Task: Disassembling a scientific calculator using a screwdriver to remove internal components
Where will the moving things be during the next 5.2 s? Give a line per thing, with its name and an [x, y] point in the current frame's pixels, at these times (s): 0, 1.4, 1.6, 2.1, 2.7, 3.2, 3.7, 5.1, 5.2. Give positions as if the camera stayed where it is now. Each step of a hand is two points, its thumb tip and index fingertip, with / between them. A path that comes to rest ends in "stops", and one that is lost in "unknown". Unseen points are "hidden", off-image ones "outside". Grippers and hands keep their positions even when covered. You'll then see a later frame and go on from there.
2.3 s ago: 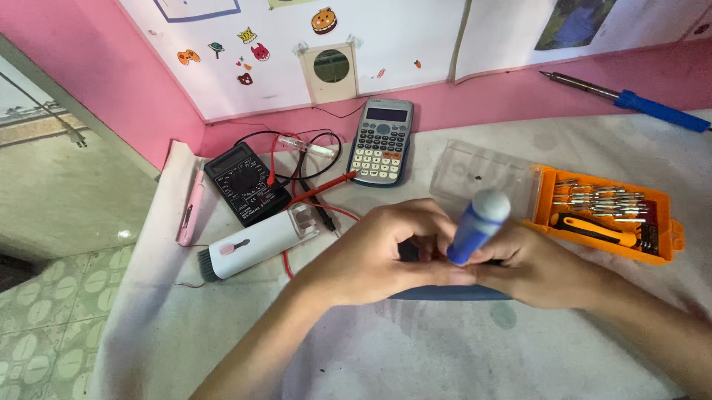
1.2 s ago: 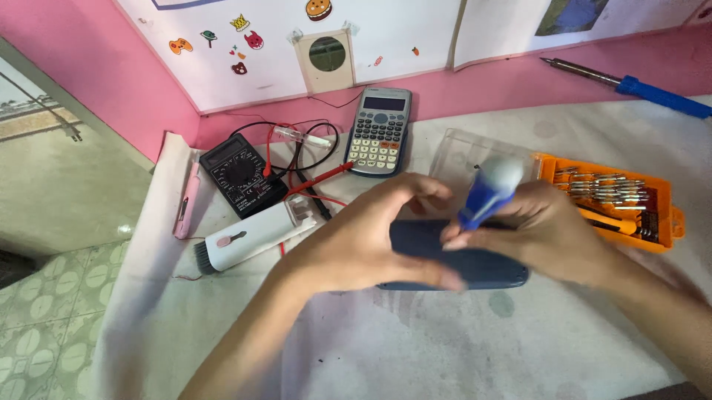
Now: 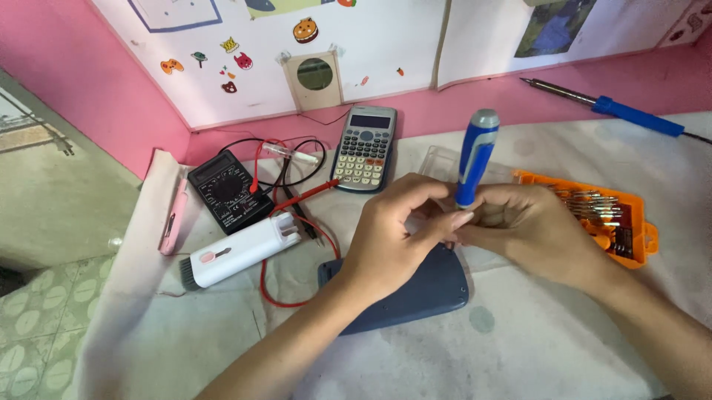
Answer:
blue and grey screwdriver: [471, 178] [485, 197] [484, 190] [471, 190] [482, 203] [468, 188] [462, 189] [478, 181] [483, 182]
left hand: [464, 217]/[464, 201] [471, 231]/[459, 230] [470, 230]/[462, 228] [471, 236]/[461, 227] [474, 241]/[465, 244] [473, 242]/[451, 242] [471, 232]/[459, 241] [479, 236]/[480, 222] [467, 232]/[478, 221]
right hand: [450, 230]/[445, 228] [454, 236]/[465, 213] [461, 227]/[463, 201] [469, 216]/[448, 195] [475, 234]/[462, 196] [460, 223]/[460, 205] [465, 231]/[456, 202] [472, 215]/[458, 192] [477, 214]/[463, 199]

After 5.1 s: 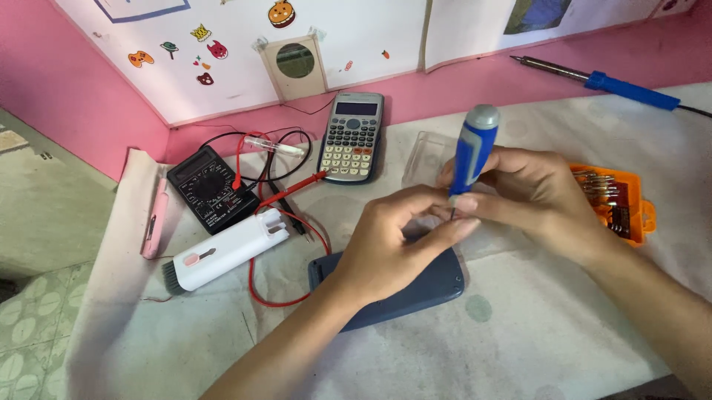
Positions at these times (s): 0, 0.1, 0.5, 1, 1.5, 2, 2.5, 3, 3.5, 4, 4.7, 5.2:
blue and grey screwdriver: [466, 167] [472, 167] [472, 168] [474, 171] [489, 190] [489, 197] [501, 222] [497, 215] [490, 216] [471, 214] [488, 202] [500, 211]
left hand: [469, 224]/[470, 210] [457, 220]/[468, 209] [465, 226]/[453, 219] [462, 229]/[453, 214] [471, 244]/[473, 237] [476, 252]/[468, 252] [478, 266]/[461, 271] [482, 268]/[471, 264] [483, 271]/[446, 266] [478, 270]/[478, 265] [482, 265]/[465, 256] [482, 271]/[474, 261]
right hand: [461, 203]/[446, 179] [466, 201]/[452, 186] [462, 204]/[446, 181] [460, 215]/[451, 187] [470, 238]/[473, 211] [464, 246]/[475, 227] [493, 259]/[461, 245] [489, 268]/[487, 235] [494, 263]/[475, 241] [507, 263]/[462, 238] [497, 255]/[452, 216] [494, 255]/[472, 233]

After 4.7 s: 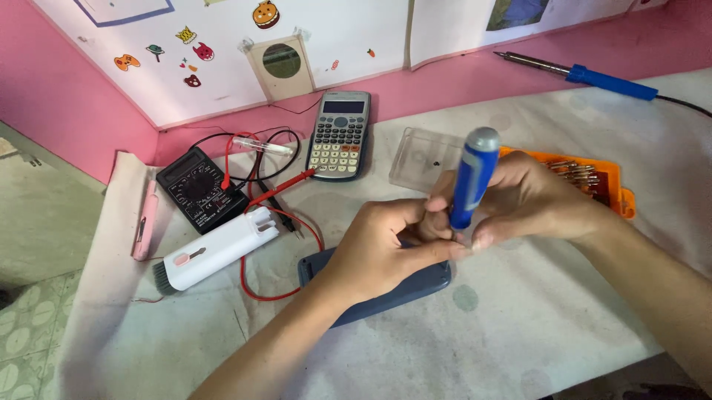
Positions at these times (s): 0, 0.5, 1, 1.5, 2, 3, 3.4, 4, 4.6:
blue and grey screwdriver: [468, 191] [480, 199] [454, 170] [398, 135] [399, 131] stops
left hand: [464, 253]/[449, 245] [464, 259]/[457, 249] [451, 230]/[447, 223] [415, 188]/[411, 179] [412, 185]/[411, 177] [408, 183]/[407, 173] stops
right hand: [477, 242]/[434, 206] [475, 242]/[454, 221] [489, 173]/[443, 173] [451, 269]/[449, 279] [452, 262]/[451, 277] [447, 159]/[440, 164] [448, 203]/[432, 194] [437, 235]/[431, 238] [441, 203]/[435, 207]

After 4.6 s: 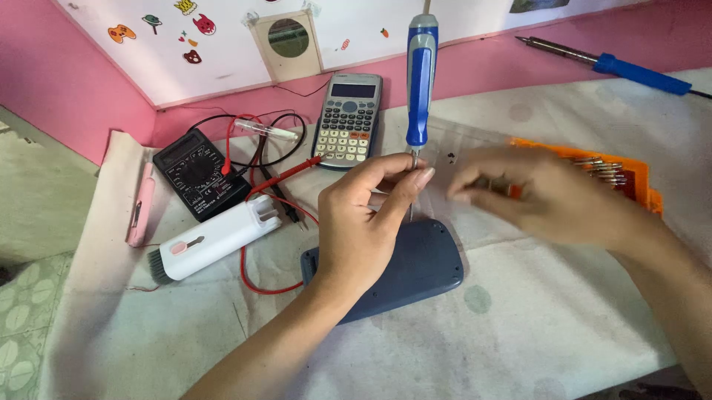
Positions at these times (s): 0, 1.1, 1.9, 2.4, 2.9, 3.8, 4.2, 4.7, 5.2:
blue and grey screwdriver: [418, 117] [315, 89] [322, 91] [321, 93] [323, 93] [327, 92] [325, 93] [342, 129] [354, 143]
left hand: [422, 176]/[424, 167] [342, 140]/[341, 135] [344, 138]/[344, 133] [347, 137]/[347, 132] [347, 140]/[347, 131] [351, 140]/[348, 133] [349, 139]/[348, 134] [333, 168]/[331, 176] [335, 182]/[336, 182]
right hand: [458, 199]/[451, 203] [367, 248]/[366, 251] [376, 242]/[366, 250] [431, 158]/[424, 164] [451, 137]/[451, 141] [398, 273]/[382, 291] [385, 268]/[382, 278] [462, 139]/[456, 149] [402, 245]/[378, 198]

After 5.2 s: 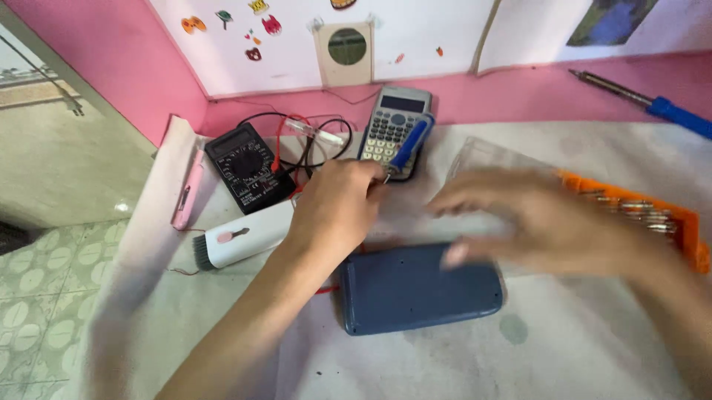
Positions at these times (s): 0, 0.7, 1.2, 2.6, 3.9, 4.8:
blue and grey screwdriver: [403, 156] [325, 134] [344, 125] stops
calculator body with dark blue back: [422, 287] [407, 278] [452, 207] [421, 281] [411, 276] [411, 273]
silver calculator faceplate: hidden hidden [450, 206] [421, 278] [410, 270] [410, 266]
left hand: [379, 191]/[380, 192] [329, 164]/[325, 157] [382, 169]/[389, 138] [396, 217]/[417, 199] [386, 217]/[408, 192] [383, 209]/[408, 184]
right hand: [450, 264]/[428, 213] [398, 323]/[371, 236] [470, 163]/[413, 177] [441, 204]/[416, 195] [430, 203]/[413, 193] [435, 189]/[417, 182]

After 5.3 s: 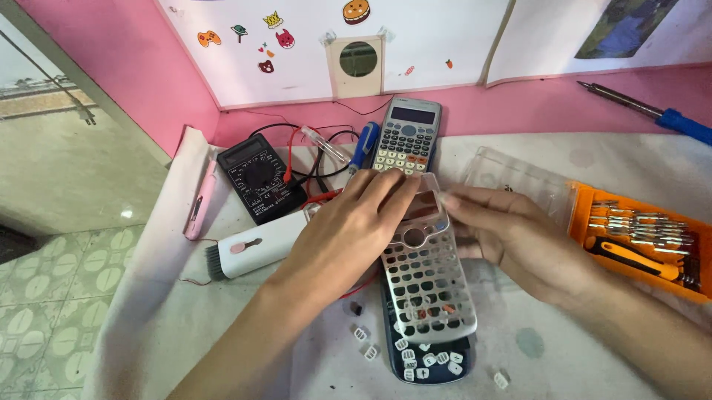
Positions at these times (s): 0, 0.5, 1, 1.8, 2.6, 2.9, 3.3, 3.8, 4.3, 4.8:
silver calculator faceplate: [423, 262] [426, 250] [424, 237] [428, 222] [422, 220] [352, 189] [307, 224] [321, 200] [281, 221] [281, 221]
translucent rubber keypad membrane: hidden hidden hidden hidden [432, 241] [433, 245] [431, 248] [431, 247] [440, 255] [437, 257]
left hand: [379, 215]/[413, 175] [374, 215]/[407, 169] [373, 201]/[400, 159] [389, 185]/[389, 170] [375, 185]/[382, 173] [311, 142]/[319, 144] [306, 157]/[317, 156] [317, 166]/[299, 144] [423, 249]/[433, 220] [411, 240]/[429, 226]
right hand: [447, 205]/[430, 207] [438, 215]/[414, 211] [442, 215]/[418, 210] [450, 207]/[427, 198] [453, 202]/[430, 205] [446, 208]/[419, 199] [442, 219]/[425, 205] [443, 220]/[424, 206] stops

